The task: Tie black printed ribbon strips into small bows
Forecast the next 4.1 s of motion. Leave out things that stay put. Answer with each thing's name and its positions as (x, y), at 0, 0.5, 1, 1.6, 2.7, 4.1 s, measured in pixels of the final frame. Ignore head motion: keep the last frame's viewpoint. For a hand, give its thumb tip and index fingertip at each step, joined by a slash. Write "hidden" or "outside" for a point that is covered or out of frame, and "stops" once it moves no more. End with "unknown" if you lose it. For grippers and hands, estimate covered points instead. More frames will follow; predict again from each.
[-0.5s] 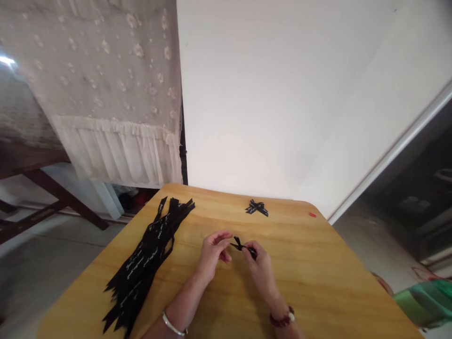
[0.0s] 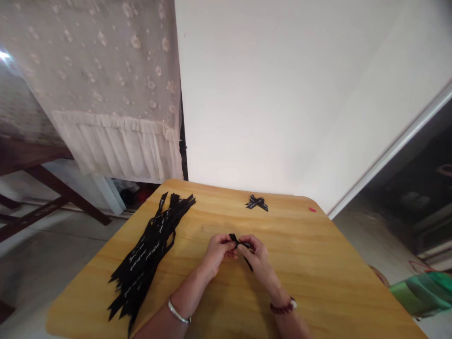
right hand: (240, 244)/(240, 243) (242, 243)/(242, 244) (246, 245)/(243, 238) (242, 241)/(243, 250) (239, 245)/(240, 242) (250, 233)/(242, 242)

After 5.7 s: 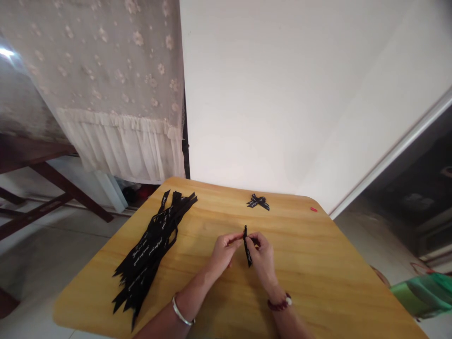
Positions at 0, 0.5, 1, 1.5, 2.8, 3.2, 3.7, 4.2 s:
black printed ribbon bow: (246, 239) (239, 233) (241, 238) (244, 238) (239, 237) (237, 236) stops
left hand: (243, 241)/(245, 234) (237, 235)/(239, 231) (239, 240)/(239, 239) (238, 237)/(236, 230) (242, 242)/(240, 242) (239, 239)/(236, 240) (236, 236)/(233, 234) (237, 238)/(237, 237)

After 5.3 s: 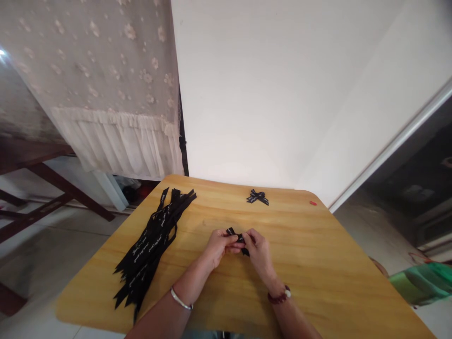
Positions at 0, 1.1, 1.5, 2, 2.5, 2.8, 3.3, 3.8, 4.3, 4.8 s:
left hand: (239, 237)/(241, 238) (231, 225)/(232, 232) (226, 220)/(237, 230) (236, 231)/(231, 235) (231, 227)/(231, 223) (240, 236)/(238, 235) (241, 237)/(238, 236) (234, 230)/(229, 231) (234, 232)/(234, 230) (238, 236)/(238, 235)
right hand: (244, 233)/(246, 244) (244, 235)/(244, 244) (245, 232)/(245, 240) (242, 232)/(240, 236) (246, 232)/(247, 237) (241, 235)/(243, 241) (240, 235)/(243, 242) (240, 235)/(238, 238) (240, 240)/(235, 240) (243, 233)/(244, 238)

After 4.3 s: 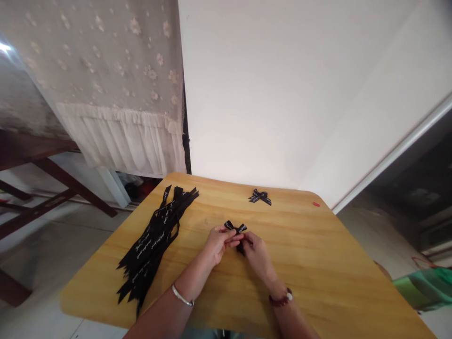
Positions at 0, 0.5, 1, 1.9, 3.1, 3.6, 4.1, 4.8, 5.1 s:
black printed ribbon bow: (237, 231) (240, 235) (242, 235) (236, 228) (242, 248) (243, 248) (243, 238) stops
left hand: (237, 231)/(237, 229) (241, 236)/(241, 234) (242, 236)/(242, 235) (235, 228)/(233, 228) (248, 247)/(250, 245) (248, 246)/(249, 246) (243, 237)/(243, 236) stops
right hand: (243, 239)/(238, 239) (246, 233)/(247, 238) (254, 227)/(249, 235) (241, 238)/(244, 247) (242, 237)/(244, 242) (244, 233)/(243, 240) (254, 227)/(248, 238) (248, 231)/(249, 242) (248, 230)/(249, 241)

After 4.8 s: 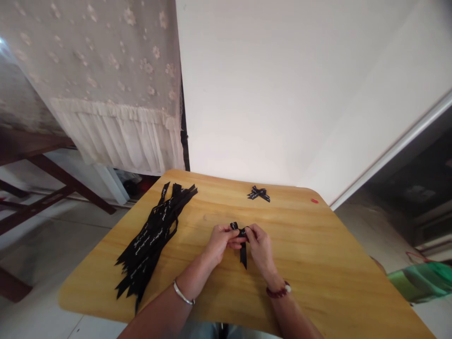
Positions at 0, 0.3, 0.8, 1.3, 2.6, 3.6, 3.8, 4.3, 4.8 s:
left hand: (241, 231)/(240, 232) (241, 230)/(240, 231) (243, 233)/(238, 222) (236, 222)/(237, 224) (240, 230)/(236, 231) (236, 226)/(234, 224) (238, 227)/(237, 225) (241, 230)/(241, 230) (236, 223)/(238, 229)
right hand: (247, 228)/(247, 238) (246, 226)/(247, 237) (244, 228)/(244, 234) (245, 228)/(241, 230) (242, 230)/(243, 234) (249, 228)/(247, 229) (253, 224)/(246, 229) (250, 226)/(247, 236) (244, 231)/(246, 238)

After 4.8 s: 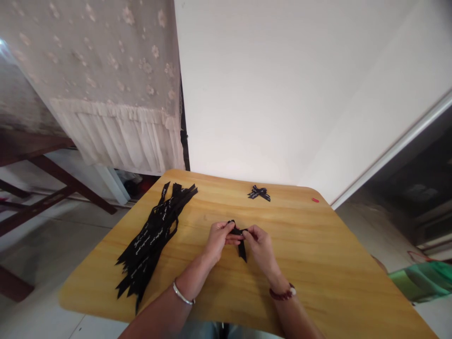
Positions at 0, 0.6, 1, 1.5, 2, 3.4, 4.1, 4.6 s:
black printed ribbon bow: (238, 233) (237, 232) (241, 232) (243, 231) (249, 227) (240, 233) stops
left hand: (236, 222)/(238, 228) (234, 221)/(235, 227) (241, 231)/(237, 231) (241, 231)/(240, 234) (227, 220)/(227, 218) (244, 233)/(241, 231) (237, 223)/(238, 229) (235, 222)/(235, 229)
right hand: (244, 231)/(246, 238) (244, 231)/(245, 239) (246, 230)/(246, 236) (245, 229)/(246, 236) (253, 225)/(254, 232) (249, 226)/(248, 237) (245, 231)/(246, 239) (244, 233)/(242, 236)

